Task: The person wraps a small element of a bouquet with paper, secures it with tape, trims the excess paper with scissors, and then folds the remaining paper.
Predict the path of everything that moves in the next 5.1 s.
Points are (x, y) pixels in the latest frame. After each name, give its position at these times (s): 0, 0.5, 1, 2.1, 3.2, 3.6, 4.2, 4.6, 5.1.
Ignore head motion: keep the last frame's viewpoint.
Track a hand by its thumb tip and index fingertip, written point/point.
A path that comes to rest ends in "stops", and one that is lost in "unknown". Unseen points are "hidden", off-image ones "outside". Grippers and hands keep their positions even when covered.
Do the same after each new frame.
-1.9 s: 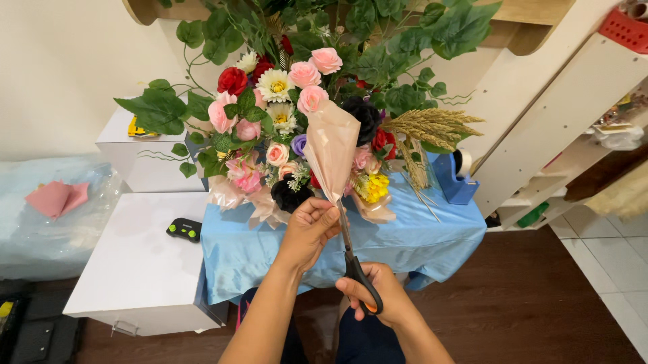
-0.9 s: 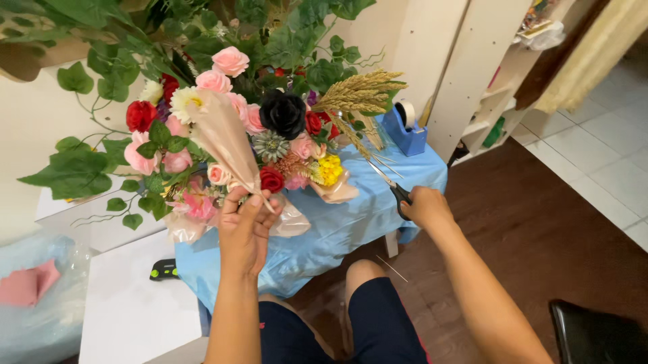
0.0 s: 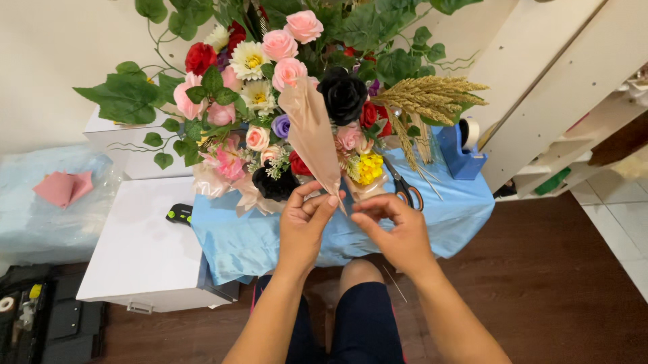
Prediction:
peach wrapping paper cone: (312, 133) (316, 135) (323, 133) (344, 133) (341, 127) (355, 133) (361, 138) (367, 140) (376, 144)
left hand: (338, 199)/(325, 181) (335, 201)/(309, 178) (324, 192)/(316, 181) (327, 198)/(319, 186) (320, 197)/(318, 187) (324, 199)/(324, 195) (317, 192)/(320, 192) (318, 196)/(321, 196) (318, 200)/(322, 199)
right hand: (352, 217)/(360, 203) (331, 208)/(335, 197) (329, 207)/(331, 196) (327, 207)/(336, 195) (329, 201)/(338, 191) (328, 191)/(332, 192) (331, 184)/(327, 183) (327, 184)/(318, 187) (332, 188)/(323, 194)

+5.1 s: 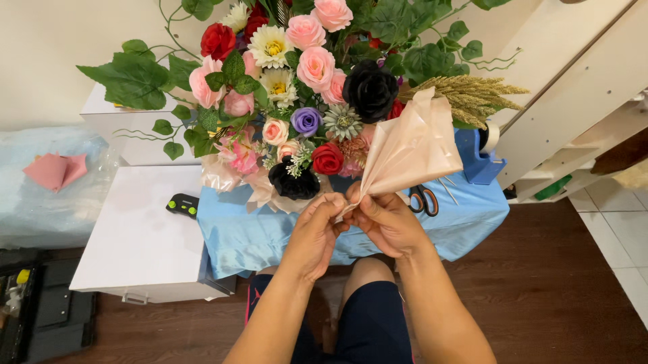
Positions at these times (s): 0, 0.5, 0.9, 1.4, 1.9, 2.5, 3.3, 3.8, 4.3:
peach wrapping paper cone: (409, 148) (398, 135) (398, 140) (401, 127) (390, 128) (374, 117) (396, 140) (408, 143) (418, 147)
left hand: (340, 203)/(345, 203) (344, 199)/(342, 200) (332, 194)/(336, 195) (323, 191)/(333, 187) (349, 198)/(354, 194) (345, 196)/(348, 191) (344, 203)/(345, 200) (336, 201)/(339, 197) (336, 205)/(335, 205)
right hand: (360, 193)/(349, 199) (349, 191)/(358, 177) (349, 186)/(353, 178) (358, 181)/(361, 172) (356, 183)/(358, 185) (363, 181)/(363, 170) (360, 180)/(360, 178) (366, 176)/(368, 168) (373, 175)/(373, 173)

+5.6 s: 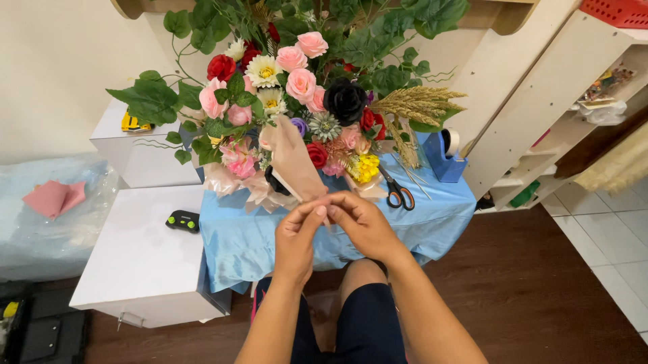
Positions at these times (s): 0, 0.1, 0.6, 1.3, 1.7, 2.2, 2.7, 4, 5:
peach wrapping paper cone: (294, 162) (287, 167) (299, 173) (323, 169) (327, 162) (377, 141) (372, 141) (324, 144) (333, 141)
left hand: (324, 207)/(326, 196) (316, 203)/(316, 193) (325, 215)/(321, 213) (336, 222)/(336, 211) (337, 220)/(339, 211) (378, 189)/(386, 183) (373, 186)/(366, 185) (348, 190)/(338, 174) (350, 187)/(334, 172)
right hand: (329, 206)/(318, 201) (335, 208)/(323, 196) (326, 222)/(325, 208) (406, 205)/(407, 200) (453, 202)/(448, 195) (441, 200)/(442, 190) (381, 194)/(382, 182) (357, 199)/(356, 198) (356, 201)/(356, 199)

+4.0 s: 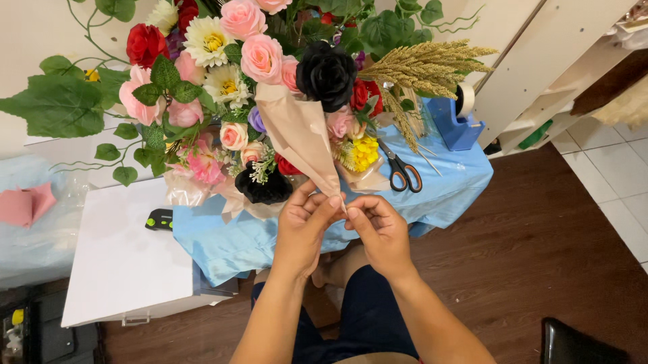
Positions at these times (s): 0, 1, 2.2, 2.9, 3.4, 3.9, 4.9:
peach wrapping paper cone: (302, 140) (311, 139) (395, 125) (390, 130) (386, 131) (357, 125) (393, 129)
left hand: (338, 199)/(325, 174) (340, 197)/(319, 176) (364, 203)/(348, 189) (347, 200)/(344, 201) (342, 210)/(345, 212) (336, 203)/(335, 202) (342, 215)/(344, 216)
right hand: (351, 209)/(349, 206) (349, 220)/(348, 219) (368, 176)/(372, 177) (350, 184)/(358, 178) (346, 194)/(345, 185) (345, 193)/(346, 180) (355, 188)/(357, 183)

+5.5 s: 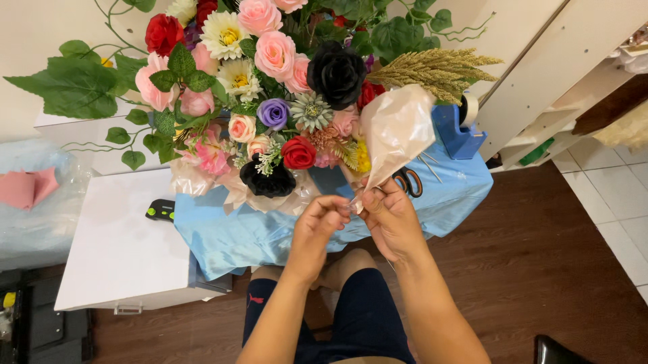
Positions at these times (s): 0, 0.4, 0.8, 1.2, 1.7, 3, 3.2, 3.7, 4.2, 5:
peach wrapping paper cone: (397, 134) (393, 159) (356, 216) (319, 226) (328, 230) (320, 224) (314, 218) (314, 260) (317, 225) (318, 231)
left hand: (339, 211)/(344, 202) (336, 201)/(334, 195) (344, 184)/(352, 165) (347, 190)/(348, 171) (346, 196)/(348, 190) (327, 198)/(311, 162) (347, 211)/(326, 195) (326, 196)/(322, 186) (327, 196)/(322, 184) (306, 182)/(314, 181)
right hand: (364, 193)/(363, 182) (350, 225)/(348, 219) (352, 199)/(355, 166) (351, 184)/(352, 174) (357, 189)/(353, 193) (352, 187)/(347, 188) (351, 196)/(345, 189) (338, 196)/(327, 197) (339, 184)/(330, 187) (328, 193)/(324, 189)

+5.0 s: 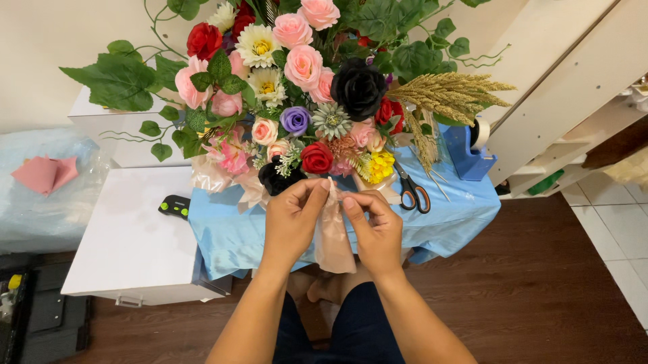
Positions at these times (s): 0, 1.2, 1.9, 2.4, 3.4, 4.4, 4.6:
peach wrapping paper cone: (333, 233) (323, 244) (318, 244) (326, 238) (325, 252) (330, 209) (332, 209)
left hand: (325, 185)/(332, 185) (328, 187)/(334, 178) (336, 200)/(338, 183) (339, 195)/(342, 181) (348, 203)/(348, 191) (342, 222)/(344, 222) (340, 228)/(341, 226)
right hand: (346, 197)/(342, 193) (355, 186)/(350, 190) (355, 180)/(355, 177) (363, 174)/(362, 167) (351, 201)/(357, 182) (352, 204)/(355, 191) (354, 204)/(356, 191)

